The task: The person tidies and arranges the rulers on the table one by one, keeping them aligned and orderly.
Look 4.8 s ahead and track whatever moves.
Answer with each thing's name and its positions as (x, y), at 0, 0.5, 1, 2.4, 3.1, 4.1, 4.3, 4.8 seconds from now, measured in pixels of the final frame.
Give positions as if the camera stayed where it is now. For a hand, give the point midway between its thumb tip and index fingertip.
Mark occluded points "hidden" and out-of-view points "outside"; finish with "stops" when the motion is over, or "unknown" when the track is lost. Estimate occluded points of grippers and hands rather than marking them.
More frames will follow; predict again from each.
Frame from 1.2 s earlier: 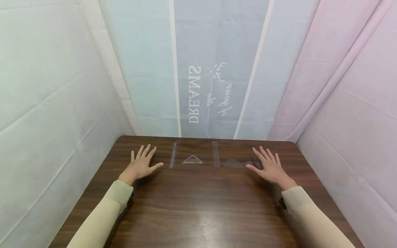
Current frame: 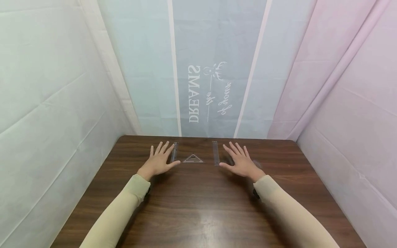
clear triangle ruler with white edges: (193, 160) (193, 160) (193, 160) (194, 159) (194, 159) (188, 167) (186, 171) (178, 182)
right hand: (225, 156) (212, 157) (202, 158) (200, 162) (200, 161) (195, 171) (194, 175) (186, 186)

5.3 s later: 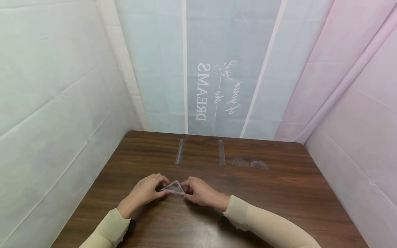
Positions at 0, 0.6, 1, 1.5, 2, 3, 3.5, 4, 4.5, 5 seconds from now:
clear triangle ruler with white edges: (175, 188) (169, 195) (166, 195) (167, 194) stops
left hand: (170, 190) (164, 196) (161, 197) (161, 197) (161, 197) (184, 180) (200, 174) (215, 165) (226, 162) (237, 162)
right hand: (185, 194) (178, 200) (176, 201) (176, 200) (175, 199) (199, 187) (220, 177) (236, 170) (242, 163) (244, 162)

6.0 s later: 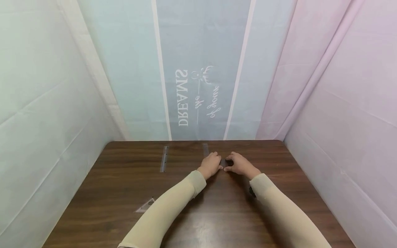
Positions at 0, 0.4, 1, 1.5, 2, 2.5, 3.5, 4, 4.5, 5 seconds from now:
translucent gray triangle ruler: (224, 163) (223, 163) (223, 164) (223, 164) (222, 164) (217, 166) (202, 175) (196, 181) (190, 188) (184, 196)
left hand: (225, 166) (224, 166) (224, 167) (224, 166) (223, 166) (218, 167) (203, 176) (197, 182) (190, 187) (185, 195)
right hand: (229, 166) (228, 164) (229, 165) (229, 166) (227, 166) (223, 167) (208, 177) (203, 183) (196, 189) (191, 197)

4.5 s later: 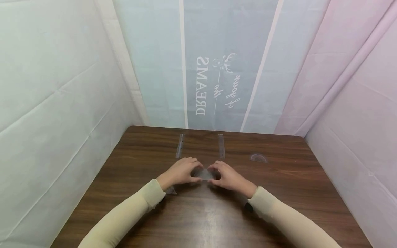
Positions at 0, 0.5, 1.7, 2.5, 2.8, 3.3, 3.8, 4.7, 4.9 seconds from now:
translucent gray triangle ruler: (205, 175) (200, 182) (195, 189) (196, 190) (195, 190) (195, 190) (196, 190) hidden hidden
left hand: (205, 176) (199, 182) (194, 191) (194, 191) (194, 191) (194, 192) (195, 192) (212, 179) (218, 176)
right hand: (211, 178) (206, 185) (200, 192) (201, 193) (201, 193) (201, 193) (201, 193) (219, 182) (225, 180)

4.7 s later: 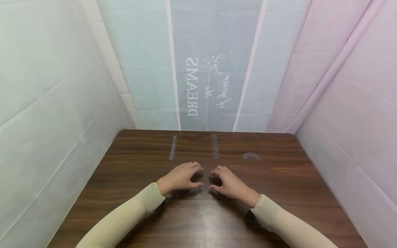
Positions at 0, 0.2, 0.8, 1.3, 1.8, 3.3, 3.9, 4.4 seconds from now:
left hand: (206, 179) (211, 177) (224, 167) (234, 162) (244, 161) (251, 157) stops
right hand: (213, 183) (219, 179) (237, 173) (250, 166) (256, 160) stops

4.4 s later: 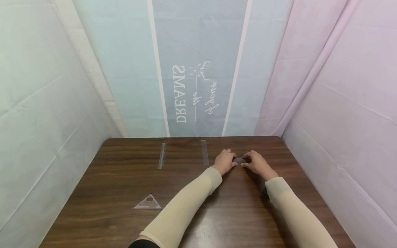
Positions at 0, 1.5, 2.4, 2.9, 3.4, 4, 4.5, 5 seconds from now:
clear semicircular protractor: (239, 161) (231, 162) (220, 168) (214, 175) (208, 185) (205, 195) (204, 199) (204, 199)
left hand: (240, 161) (231, 162) (219, 169) (215, 175) (209, 185) (206, 196) (204, 201) (204, 201)
right hand: (246, 163) (238, 165) (227, 170) (220, 176) (215, 186) (212, 197) (210, 202) (209, 202)

